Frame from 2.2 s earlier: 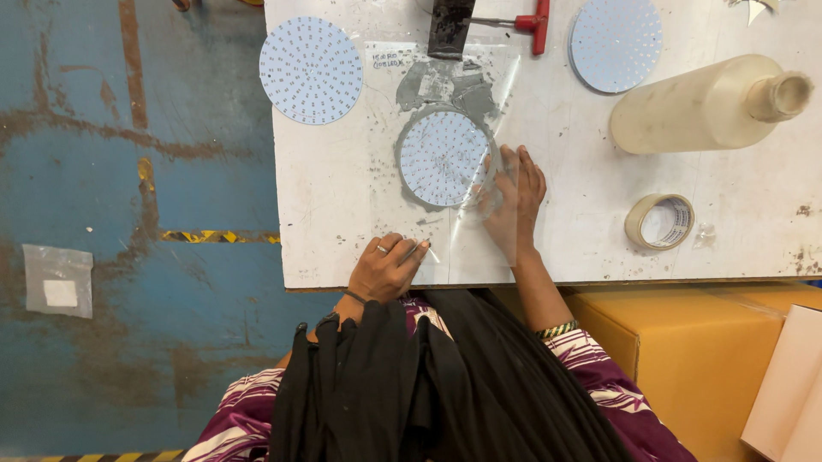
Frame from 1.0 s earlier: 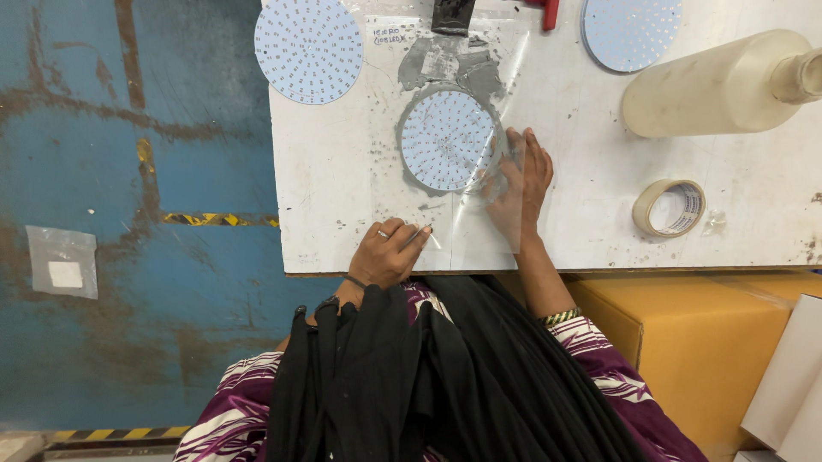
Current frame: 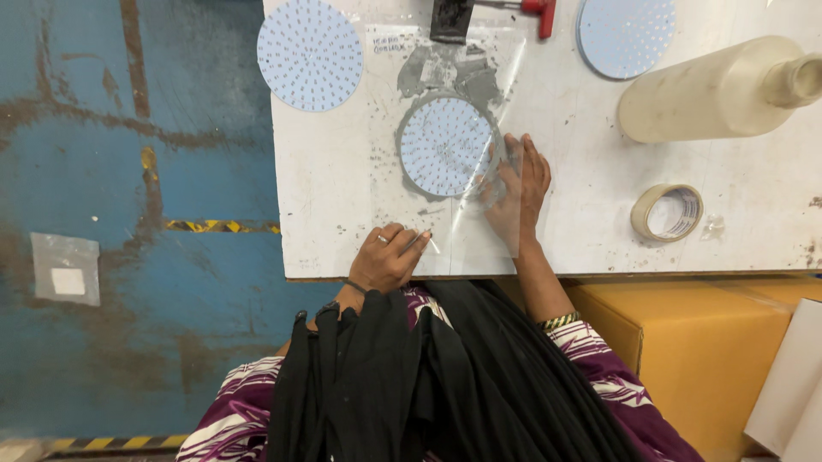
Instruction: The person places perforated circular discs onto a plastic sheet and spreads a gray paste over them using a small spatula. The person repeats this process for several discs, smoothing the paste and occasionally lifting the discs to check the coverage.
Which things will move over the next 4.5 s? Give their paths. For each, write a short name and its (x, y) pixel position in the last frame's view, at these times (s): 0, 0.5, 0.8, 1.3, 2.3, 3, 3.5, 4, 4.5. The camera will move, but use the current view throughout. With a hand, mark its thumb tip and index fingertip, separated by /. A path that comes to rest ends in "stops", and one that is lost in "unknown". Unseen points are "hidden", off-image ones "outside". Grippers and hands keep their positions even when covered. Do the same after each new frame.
right hand: (488, 178)/(494, 150) (489, 179)/(493, 160) (487, 178)/(494, 158) (487, 178)/(495, 161) (485, 178)/(494, 153) (485, 180)/(493, 157) (487, 179)/(495, 152) (486, 177)/(496, 151) (512, 169)/(517, 142)

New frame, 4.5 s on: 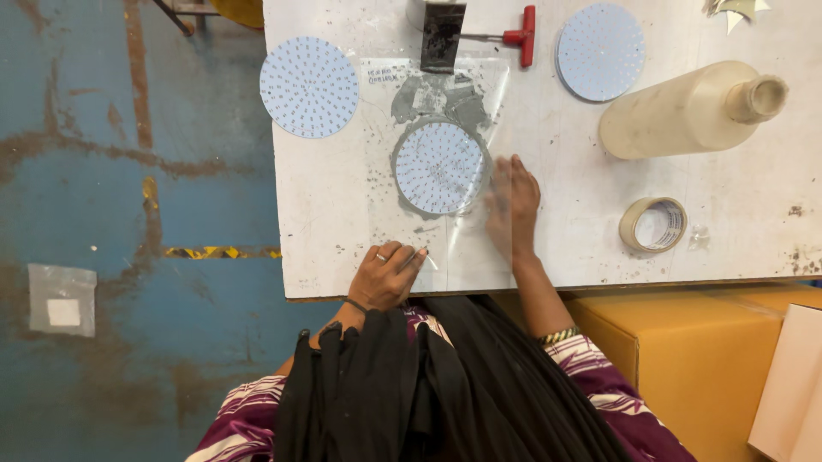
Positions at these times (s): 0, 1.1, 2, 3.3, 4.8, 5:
small black spatula: (441, 40) (418, 52) (381, 145) (432, 233) (413, 147) (429, 191)
right hand: (498, 191)/(502, 166) (448, 53)/(454, 45) (432, 124)/(416, 128) (465, 208)/(443, 204) (453, 126)/(429, 123) (463, 170)/(441, 172)

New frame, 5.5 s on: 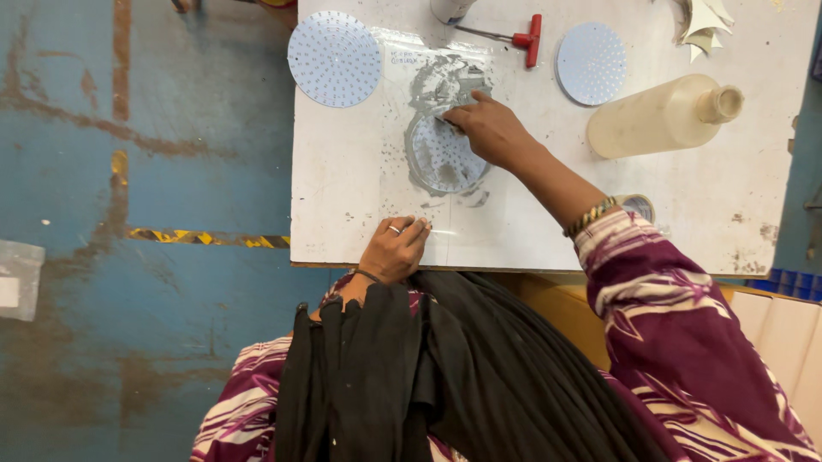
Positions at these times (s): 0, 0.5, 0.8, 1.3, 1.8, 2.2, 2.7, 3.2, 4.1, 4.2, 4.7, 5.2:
small black spatula: (448, 121) (466, 191) (477, 112) (476, 107) (470, 127) (464, 183) (469, 121) (470, 185) (430, 105) (423, 125) (463, 192) (474, 117)
right hand: (474, 132)/(448, 127) (474, 215)/(462, 194) (493, 128)/(477, 119) (495, 112)/(474, 106) (490, 133)/(466, 123) (471, 196)/(461, 183) (473, 135)/(457, 124) (489, 183)/(466, 178) (438, 112)/(427, 109) (432, 127)/(420, 125) (466, 197)/(455, 193) (477, 124)/(464, 122)

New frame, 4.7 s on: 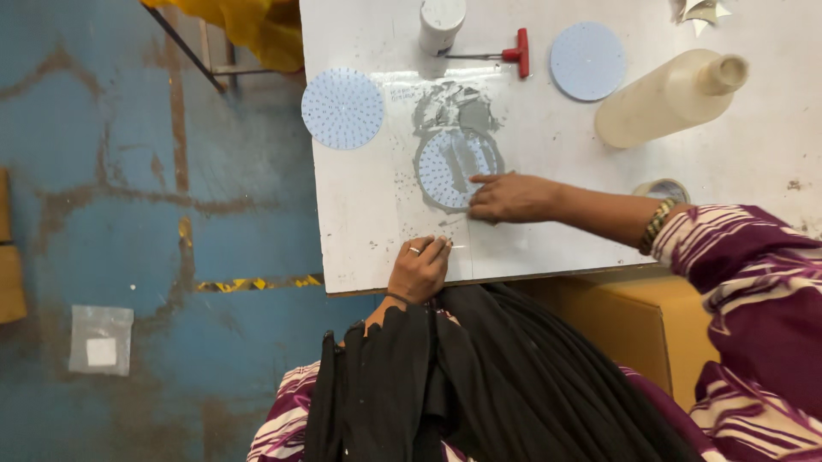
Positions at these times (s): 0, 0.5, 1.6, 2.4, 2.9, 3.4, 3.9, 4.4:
small black spatula: (475, 212) (472, 141) (472, 140) (463, 193) (460, 143) (488, 129) (443, 74) (461, 59)
left hand: (445, 254)/(448, 243) (444, 257)/(448, 245) (444, 258)/(448, 245) (444, 258)/(447, 246) (444, 256)/(447, 244) (442, 261)/(448, 246) (441, 269)/(447, 261) (445, 240)/(449, 238)
right hand: (484, 215)/(472, 212) (483, 143)/(471, 144) (493, 145)/(470, 149) (481, 189)/(465, 194) (483, 138)/(460, 147) (502, 133)/(485, 110) (448, 73)/outside (591, 111)/(605, 93)

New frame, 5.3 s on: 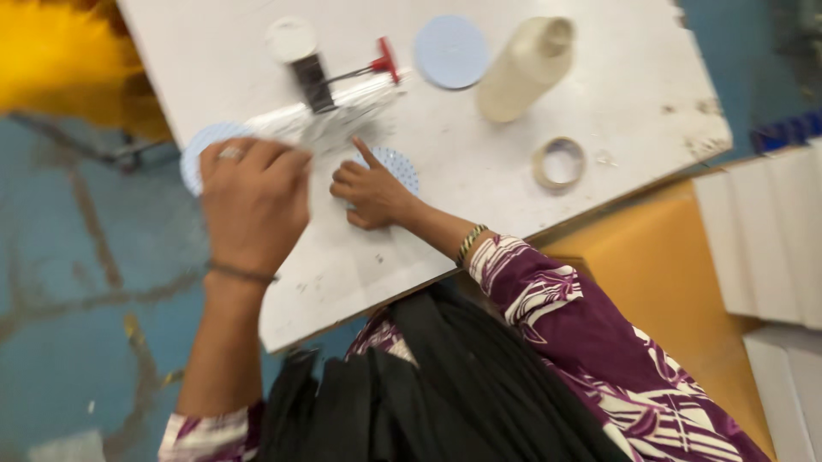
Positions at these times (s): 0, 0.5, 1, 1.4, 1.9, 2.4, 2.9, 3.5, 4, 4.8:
clear plastic stencil sheet: (327, 131) (359, 126) (353, 108) (355, 115) (337, 160) (362, 175) stops
pale blue perforated disc: (384, 181) (499, 164) stops
pale blue perforated disc: (451, 51) (451, 51) (444, 40) (402, 146) (380, 184) (370, 175) (360, 169) stops
left hand: (301, 171)/(304, 166) (303, 174)/(305, 176) (291, 160)/(291, 159) (312, 155)/(313, 153) (331, 204)/(334, 200) (374, 269)/(381, 249) stops
right hand: (352, 213)/(340, 193) (406, 233)/(396, 231) (401, 97)/(430, 56) (383, 205)/(400, 159) (405, 210)/(410, 180) (418, 202)/(416, 168) (405, 188)/(408, 158) (405, 198)/(408, 166) (408, 200)/(413, 168) (405, 198)/(401, 170)

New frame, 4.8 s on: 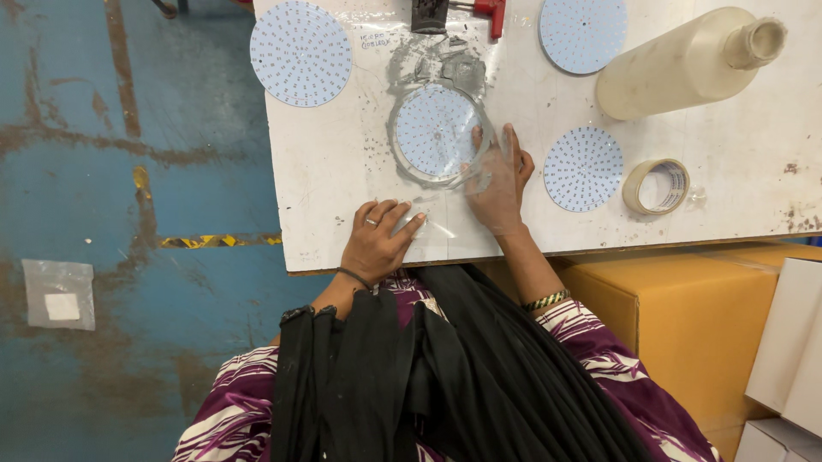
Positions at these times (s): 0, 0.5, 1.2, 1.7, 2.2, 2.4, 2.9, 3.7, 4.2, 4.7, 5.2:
right hand: (467, 169)/(475, 137) (465, 169)/(487, 129) (479, 180)/(486, 137) (475, 177)/(481, 150) (464, 161)/(493, 123) (464, 163)/(495, 122) (463, 164)/(499, 127) (464, 168)/(496, 125) (463, 167)/(497, 126) stops

